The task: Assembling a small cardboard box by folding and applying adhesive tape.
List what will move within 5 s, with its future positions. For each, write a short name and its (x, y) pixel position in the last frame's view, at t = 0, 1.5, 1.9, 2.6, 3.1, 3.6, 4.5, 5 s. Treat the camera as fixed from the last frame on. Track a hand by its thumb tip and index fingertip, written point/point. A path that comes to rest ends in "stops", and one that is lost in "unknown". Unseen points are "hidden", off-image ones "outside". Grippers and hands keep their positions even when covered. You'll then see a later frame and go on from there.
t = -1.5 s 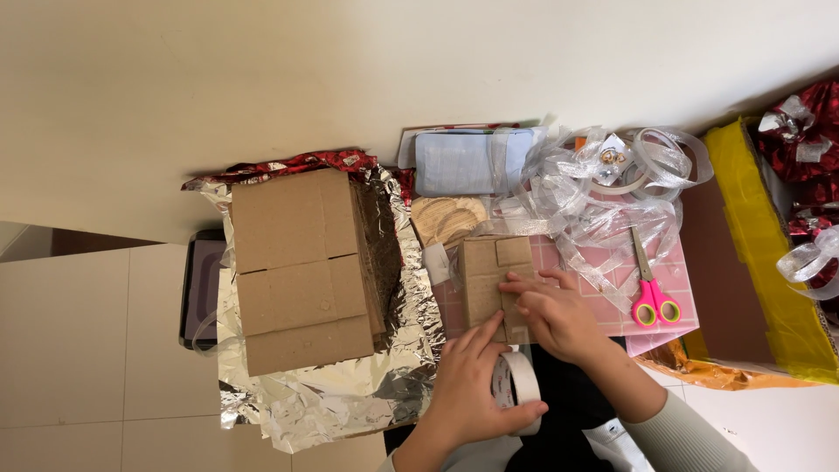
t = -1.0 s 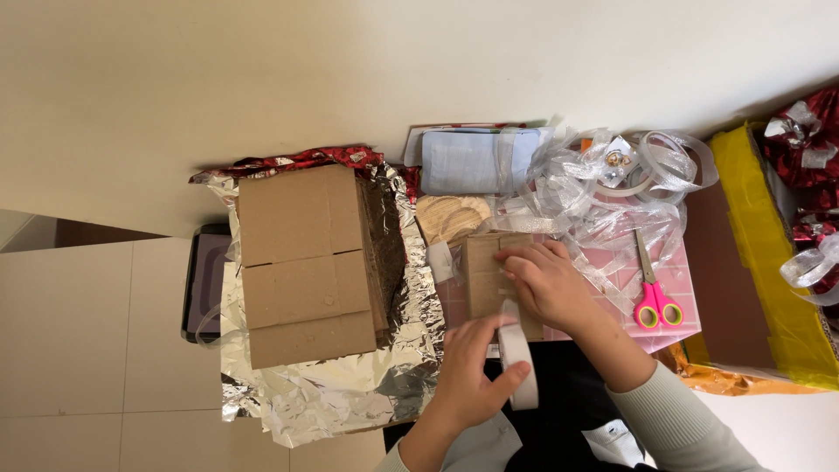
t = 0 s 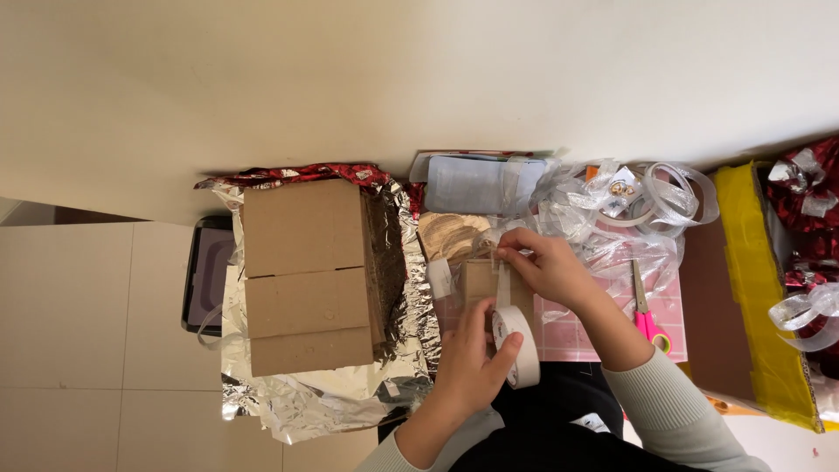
small brown cardboard box: (497, 302) (494, 307) (493, 311) (494, 320) (498, 331) (499, 335) (493, 305) (492, 312)
roll of clear tape with white core: (515, 346) (507, 335) (507, 335) (509, 335) (522, 334) (524, 337) (549, 353) (569, 319)
left hand: (516, 332)/(495, 301) (520, 324)/(501, 297) (516, 324)/(499, 296) (486, 307)/(497, 282) (504, 323)/(497, 279) (505, 398)/(497, 295) (500, 359)/(485, 276) (519, 383)/(487, 279)
right hand: (504, 252)/(503, 253) (496, 248)/(492, 244) (513, 270)/(493, 250) (520, 375)/(511, 368) (531, 364)/(523, 363) (534, 362)/(532, 365) (606, 355)/(581, 376) (634, 319)/(608, 332)

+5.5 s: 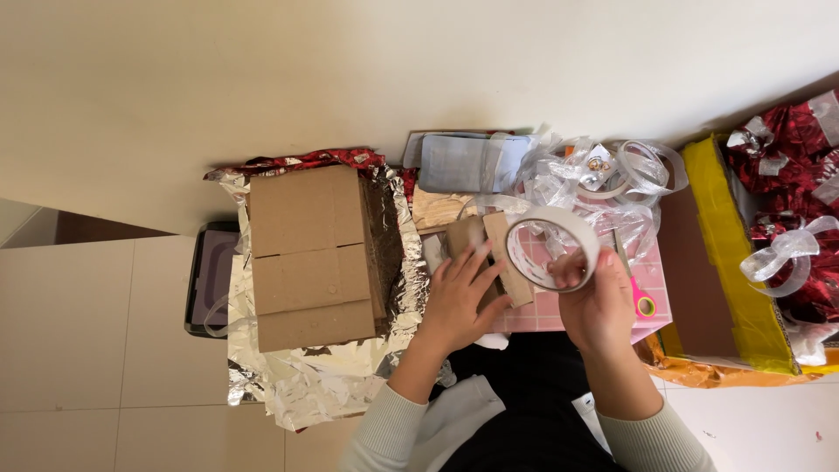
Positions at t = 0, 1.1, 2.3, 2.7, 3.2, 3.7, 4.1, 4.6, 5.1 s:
roll of clear tape with white core: (552, 249) (506, 260) (535, 246) (511, 250) (503, 269) (498, 263) (505, 266) (509, 286) (507, 287)
left hand: (512, 300)/(504, 264) (476, 215)/(484, 215) (474, 210)/(482, 212) (470, 212)/(482, 214) (477, 206)/(483, 204) (481, 200)/(483, 202) (478, 204)/(481, 204) (482, 201)/(483, 205) (484, 198)/(485, 203)
right hand: (612, 257)/(584, 272) (542, 280)/(526, 282) (578, 269)/(558, 270) (553, 268)/(533, 269) (536, 296)/(522, 294) (517, 287)/(506, 292) (529, 281)/(516, 281) (538, 296)/(523, 300) (535, 301)/(522, 302)

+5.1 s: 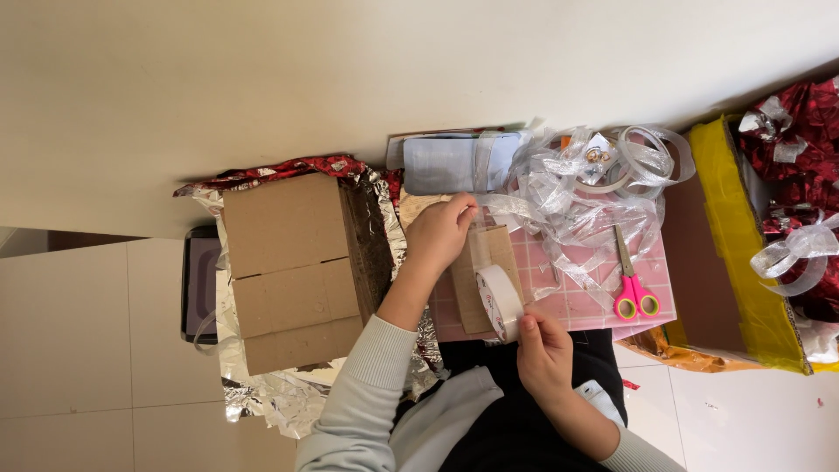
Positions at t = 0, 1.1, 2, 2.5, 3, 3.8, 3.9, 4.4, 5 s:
roll of clear tape with white core: (499, 303) (500, 299) (503, 298) (505, 296) (516, 279) (502, 291) (500, 291) (500, 296) (503, 313)
left hand: (470, 208)/(473, 212) (482, 224)/(486, 199) (482, 259)/(487, 244) (480, 263)/(482, 253) (492, 312)/(479, 250) (482, 322)/(487, 251) (482, 320)/(487, 248) (485, 329)/(484, 252) (481, 352)/(482, 252)
right hand: (529, 319)/(515, 317) (525, 312)/(516, 312) (533, 308)/(518, 314) (545, 309)/(521, 313) (545, 304)/(538, 286) (528, 306)/(524, 286) (527, 305)/(522, 285) (524, 312)/(520, 296) (521, 338)/(522, 323)

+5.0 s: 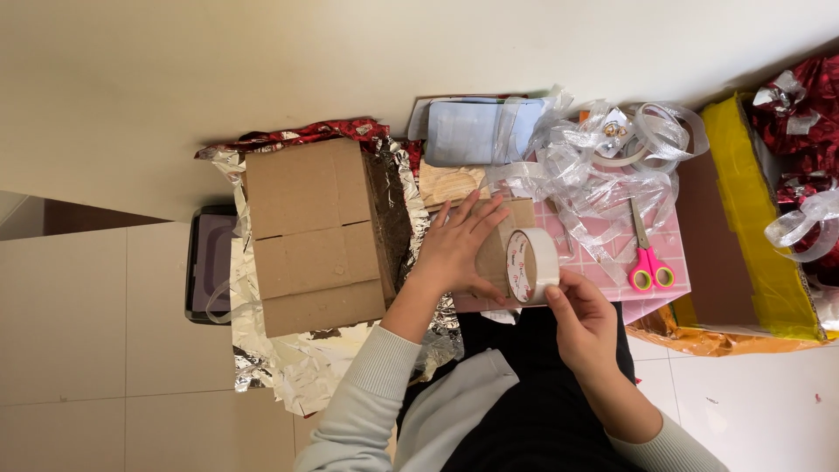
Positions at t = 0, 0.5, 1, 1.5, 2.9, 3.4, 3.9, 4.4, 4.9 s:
roll of clear tape with white core: (531, 265) (532, 295) (522, 298) (524, 295) (526, 331) (523, 334) (524, 350) (519, 351) (514, 354)
left hand: (505, 309)/(507, 211) (503, 310)/(506, 208) (497, 321)/(515, 218) (506, 309)/(511, 216) (488, 324)/(513, 223) (485, 328)/(513, 224) (514, 274)/(514, 226) (524, 294)/(516, 232) (518, 310)/(520, 270)
right hand: (550, 288)/(550, 274) (553, 314)/(544, 301) (539, 321)/(536, 307) (538, 313)/(535, 297) (535, 343)/(530, 333) (528, 348)/(524, 340) (531, 361)/(523, 354) (519, 359)/(519, 354) (510, 364)/(513, 355)

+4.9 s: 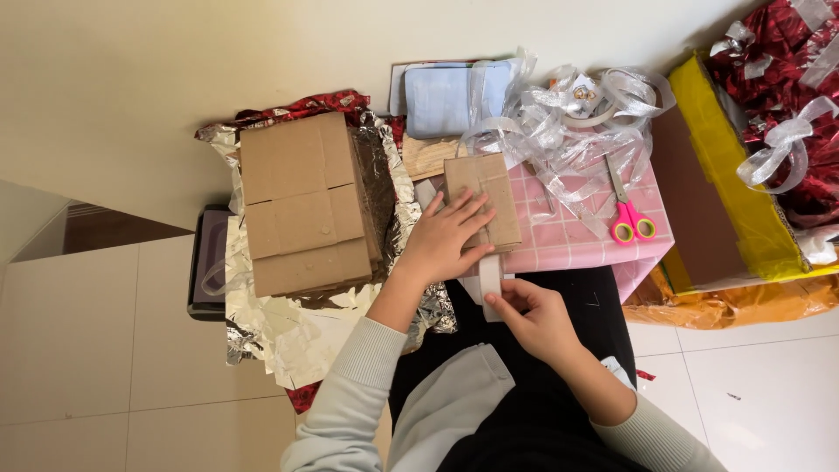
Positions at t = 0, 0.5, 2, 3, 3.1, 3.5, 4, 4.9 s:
small brown cardboard box: (481, 205) (481, 209) (483, 219) (488, 234) (488, 235) (490, 239) (488, 230) (492, 228)
roll of clear tape with white core: (492, 288) (494, 294) (512, 286) (523, 250) (525, 247) (533, 254) (527, 265) (528, 248)
left hand: (495, 250)/(495, 213) (493, 251)/(494, 214) (496, 236)/(494, 204) (483, 218)/(488, 208) (482, 217)/(487, 209) (499, 307)/(496, 224) (486, 283)/(496, 218) (484, 277)/(498, 205)
right hand: (487, 297)/(491, 291) (487, 310)/(490, 300) (529, 308)/(522, 290) (557, 262)/(545, 250) (561, 255)/(550, 243) (567, 252)/(552, 243) (553, 277)/(544, 263) (563, 260)/(553, 250)

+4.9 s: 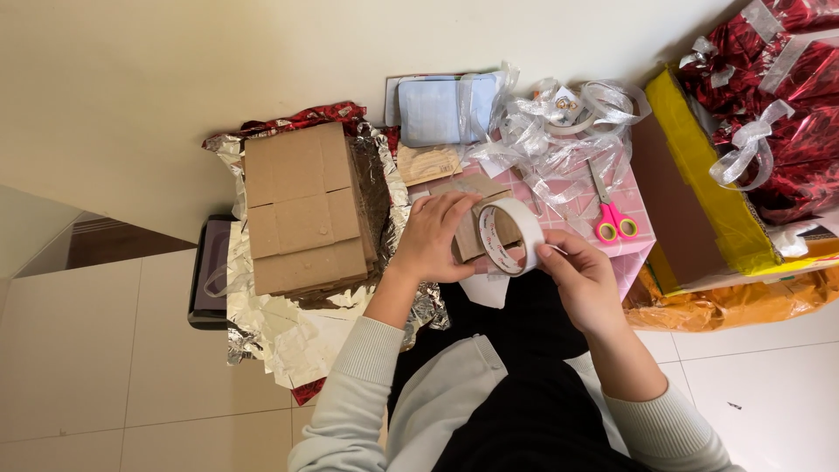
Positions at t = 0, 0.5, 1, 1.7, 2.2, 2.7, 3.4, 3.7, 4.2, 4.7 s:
small brown cardboard box: (477, 219) (477, 205) (482, 156) (479, 144) (482, 149) (471, 143) (489, 154) (475, 145) (480, 163) (479, 169)
roll of clear tape with white core: (510, 236) (498, 210) (488, 154) (492, 117) (522, 99) (542, 129) (535, 212) (509, 229) (498, 220) (500, 204)
left hand: (471, 267)/(481, 197) (472, 252)/(480, 175) (455, 215)/(462, 135) (482, 192)/(447, 150) (505, 203)/(448, 133) (465, 185)/(453, 117) (451, 169)/(482, 109) (460, 192)/(457, 105) (468, 210)/(466, 132) (460, 215)/(468, 133)
right hand: (542, 245)/(533, 237) (517, 248)/(516, 228) (486, 196)/(485, 185) (494, 186)/(504, 123) (484, 202)/(516, 140) (500, 213)/(528, 168) (530, 226)/(544, 197) (522, 227)/(510, 227) (509, 231)/(496, 217) (514, 187)/(499, 185)

